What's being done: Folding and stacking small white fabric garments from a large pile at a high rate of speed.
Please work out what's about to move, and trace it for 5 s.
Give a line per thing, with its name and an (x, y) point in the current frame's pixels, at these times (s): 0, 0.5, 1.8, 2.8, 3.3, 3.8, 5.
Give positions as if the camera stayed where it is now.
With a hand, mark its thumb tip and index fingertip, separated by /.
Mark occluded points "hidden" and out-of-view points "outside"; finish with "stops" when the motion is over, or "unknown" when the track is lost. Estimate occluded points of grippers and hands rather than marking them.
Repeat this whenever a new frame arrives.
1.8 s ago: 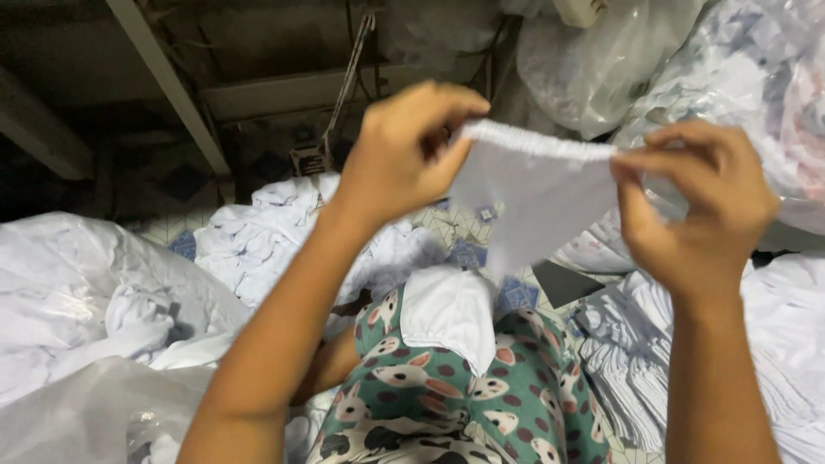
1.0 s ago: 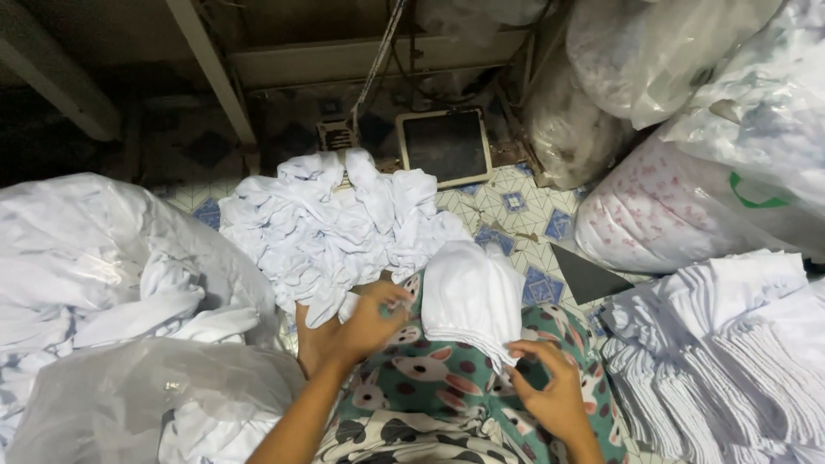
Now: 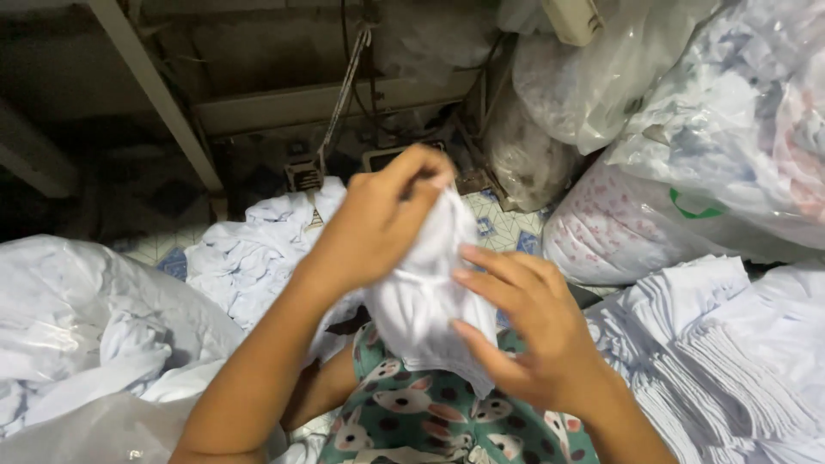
small white garment: (432, 277) (496, 354) (538, 200) (446, 306) (446, 306) (446, 306) hidden
small white garment: hidden hidden hidden hidden (344, 250) (326, 385) (524, 341)
left hand: (429, 188)/(446, 178) (473, 336)/(465, 330) (474, 140)/(487, 130) (308, 343)/(307, 329) (327, 267)/(326, 257) (263, 388)/(262, 313) (448, 266)/(441, 285)
right hand: (461, 328)/(462, 273) (586, 370)/(602, 350) (641, 193)/(652, 181) (526, 368)/(520, 360) (472, 314)/(467, 298) (403, 337)/(402, 327) (753, 406)/(694, 372)

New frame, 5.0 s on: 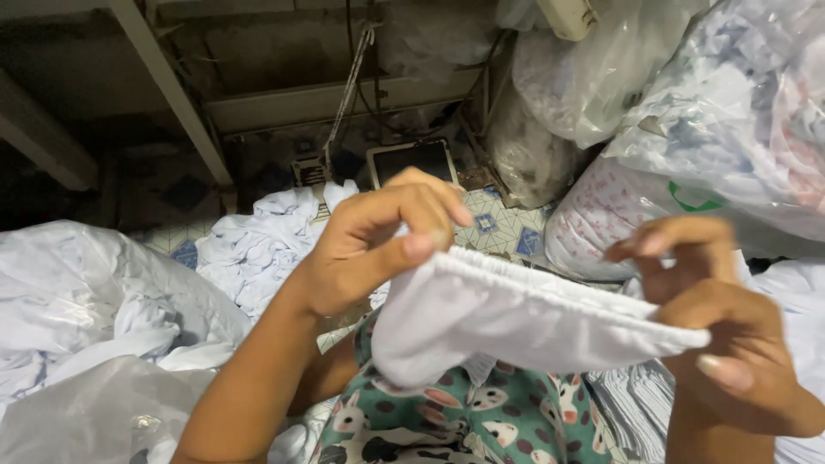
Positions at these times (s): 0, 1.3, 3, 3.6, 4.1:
small white garment: (503, 320) (445, 305) stops
small white garment: hidden hidden (321, 376) (422, 325) (470, 358)
left hand: (427, 245)/(423, 264) (373, 321)/(372, 301) (333, 346)/(326, 336) (386, 390)/(386, 367) (456, 336)/(463, 322)
right hand: (711, 377)/(661, 349) (493, 375)/(493, 355) (488, 415)/(489, 399) (474, 347)/(458, 277) (486, 339)/(472, 321)

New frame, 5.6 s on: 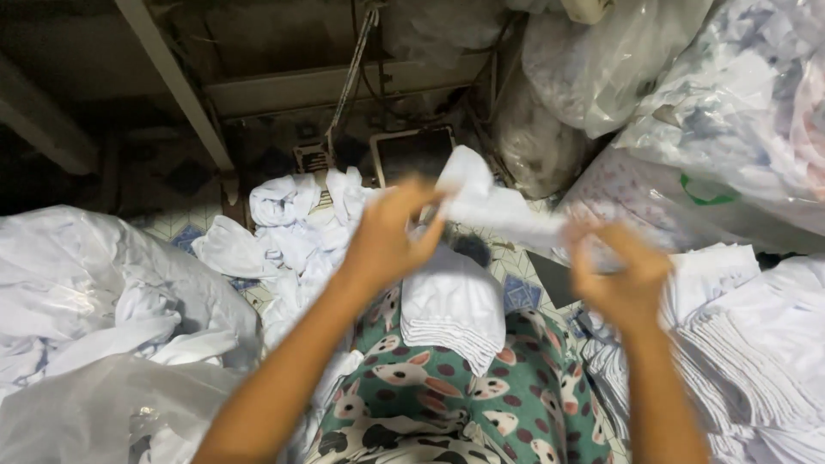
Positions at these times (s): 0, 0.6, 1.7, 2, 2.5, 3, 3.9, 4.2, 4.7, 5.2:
small white garment: (496, 209) (445, 299) (434, 292) (434, 292) (434, 292) hidden hidden hidden hidden hidden
small white garment: hidden hidden (433, 391) (498, 386) (466, 370) (511, 306) (441, 286) (450, 285) (450, 285) hidden
small white garment: hidden hidden hidden hidden hidden hidden hidden (328, 359) (364, 317) (474, 340)
left hand: (441, 218)/(448, 200) (396, 337)/(401, 318) (392, 339)/(396, 273) (423, 334)/(437, 320) (437, 332)/(432, 321) (400, 235)/(384, 229) (401, 331)/(408, 318) (345, 356)/(318, 327) (356, 344)/(345, 303) (458, 375)/(458, 291)
right hand: (576, 240)/(576, 227) (498, 360)/(494, 341) (471, 314)/(470, 294) (585, 345)/(538, 283) (535, 333)/(514, 321) (686, 312)/(694, 300) (502, 352)/(499, 334) (560, 325)/(551, 313) (481, 327)/(471, 298) (471, 352)/(474, 294)

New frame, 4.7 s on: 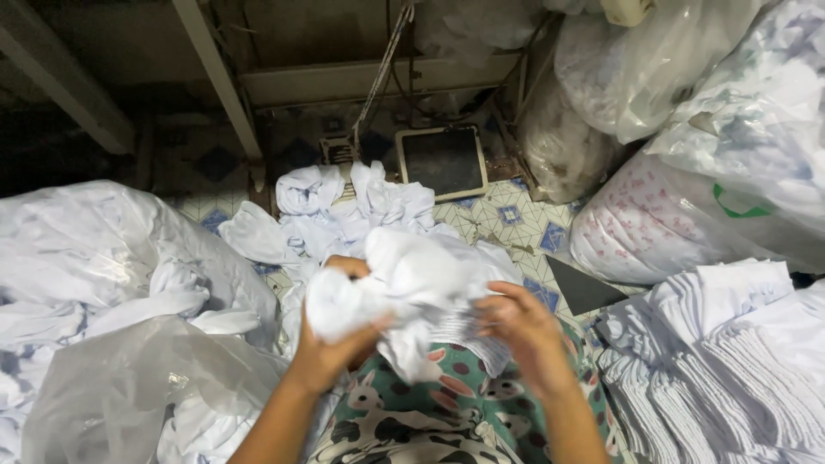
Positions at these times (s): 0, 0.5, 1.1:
small white garment: (393, 294) (502, 323) (436, 357)
left hand: (384, 320)/(375, 279) (487, 352)/(491, 271) (437, 315)/(476, 276)
right hand: (505, 316)/(496, 286) (496, 337)/(503, 279) (490, 341)/(488, 306)

